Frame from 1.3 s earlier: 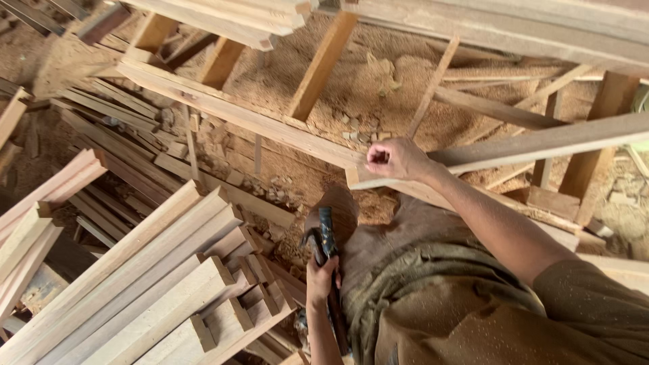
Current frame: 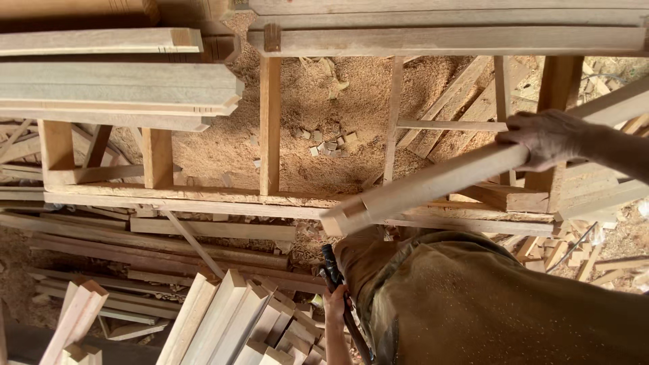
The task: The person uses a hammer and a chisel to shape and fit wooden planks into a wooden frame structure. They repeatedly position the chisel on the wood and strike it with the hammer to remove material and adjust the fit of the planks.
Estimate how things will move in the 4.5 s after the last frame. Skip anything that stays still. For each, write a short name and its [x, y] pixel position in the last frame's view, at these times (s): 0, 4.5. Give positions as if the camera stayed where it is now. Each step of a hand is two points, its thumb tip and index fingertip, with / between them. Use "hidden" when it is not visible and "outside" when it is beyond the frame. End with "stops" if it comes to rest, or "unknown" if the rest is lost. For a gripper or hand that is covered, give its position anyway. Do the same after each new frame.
claw hammer: [343, 307] [322, 306]
chisel with dark wrapped handle: [331, 266] [316, 262]
notched pale wooden plank: [507, 157] [569, 101]
left hand: [345, 285]/[343, 287] [327, 284]/[322, 283]
right hand: [517, 172]/[490, 142] [496, 36]/[521, 14]

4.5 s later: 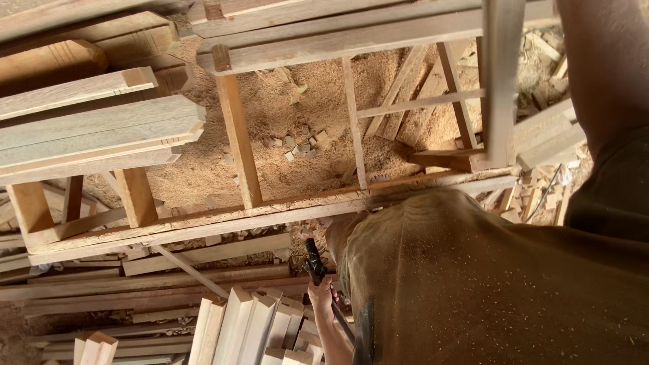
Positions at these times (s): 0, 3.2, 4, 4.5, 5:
claw hammer: [330, 299] [317, 324] [343, 316] [361, 298] [362, 287]
chisel with dark wrapped handle: [315, 260] [310, 283] [323, 272] [334, 260] [332, 254]
notched pale wooden plank: [502, 61] [355, 11] outside stops
pale wooden plank with marked tapered end: [96, 134] [96, 134] [96, 134] [155, 116] [208, 100]
left hand: [330, 278]/[325, 278] [323, 305]/[321, 307] [340, 291]/[336, 292] [351, 272]/[351, 273] [350, 265]/[348, 267]
right hand: [425, 16]/outside [347, 30]/[367, 28] [361, 61]/[356, 73] unknown

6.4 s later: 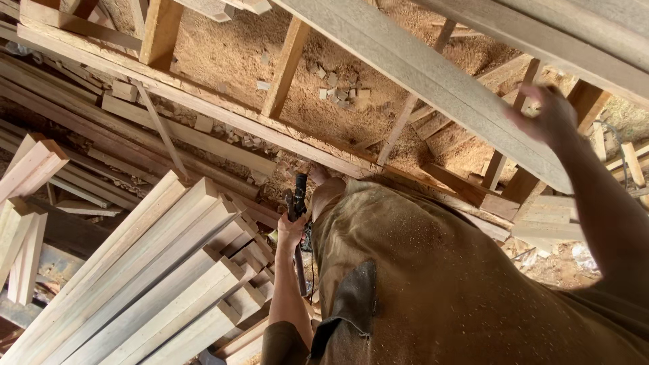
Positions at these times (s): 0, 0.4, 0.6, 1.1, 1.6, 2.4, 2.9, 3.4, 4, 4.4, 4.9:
claw hammer: [295, 235] [299, 242] [299, 247] [283, 250] [256, 228] [305, 226] [325, 211] [273, 202] [243, 178] [247, 160] [202, 169]
chisel with dark wrapped handle: [300, 195] [297, 201] [297, 206] [274, 204] [253, 184] [302, 187] [334, 170] [325, 146] [314, 115] [303, 116] [297, 115]
pale wooden plank with marked tapered end: [416, 66] [427, 71] [420, 79] [467, 170] [496, 180] [439, 163] stops
left hand: [305, 217]/[301, 217] [305, 223]/[302, 225] [306, 230]/[302, 230] [287, 226]/[285, 225] [270, 208]/[266, 207] [318, 214]/[313, 209] [343, 209]/[337, 196] [289, 196]/[290, 197] [252, 169]/[245, 161] [253, 152]/[248, 146] [248, 153]/[250, 139]
right hand: [503, 113]/[521, 91] [395, 52]/[411, 41] [401, 77]/[418, 56] [447, 178]/[461, 162] [482, 202]/[492, 160] [405, 164]/[413, 131] [335, 197]/[325, 188] unknown

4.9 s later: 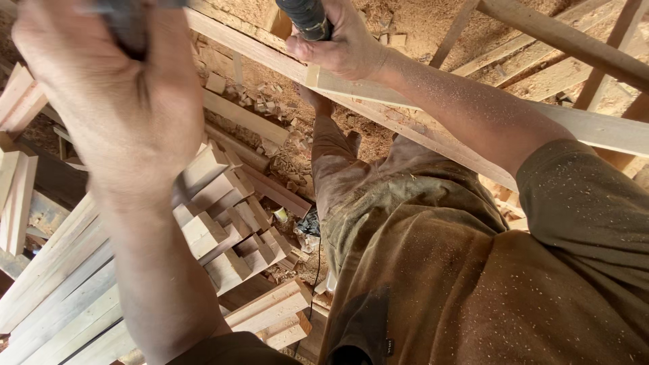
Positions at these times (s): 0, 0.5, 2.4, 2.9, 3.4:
claw hammer: [137, 30] [265, 42] [229, 75] [219, 73] [211, 67]
chisel with dark wrapped handle: [307, 20] [314, 29] hidden hidden [341, 62]
left hand: [217, 25]/outside [218, 41]/[224, 9] [220, 78]/[230, 74] [212, 77]/[222, 79] [207, 63]/[214, 75]
right hand: [293, 50]/[294, 26] [298, 51]/[309, 43] unknown

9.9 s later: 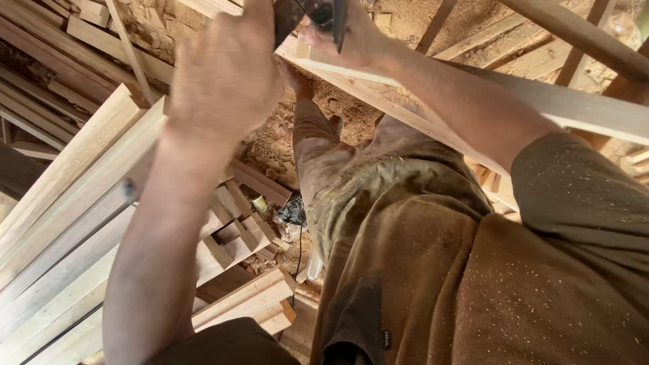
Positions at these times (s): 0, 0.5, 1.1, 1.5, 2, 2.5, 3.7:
claw hammer: [284, 20] [236, 48] [190, 115] [211, 127] [227, 131] [231, 132] [231, 160]
chisel with dark wrapped handle: [322, 16] [291, 55] [241, 116] [257, 126] [266, 130] [269, 132] [271, 156]
pale wooden plank with marked tapered end: [497, 91] [497, 91] [492, 93] [487, 108] [490, 110] [492, 112] hidden
left hand: [229, 29]/[239, 3] outside [246, 104]/[163, 54] [260, 119]/[204, 82] [272, 124]/[251, 119] [275, 126]/[254, 118] [272, 150]/[253, 136]

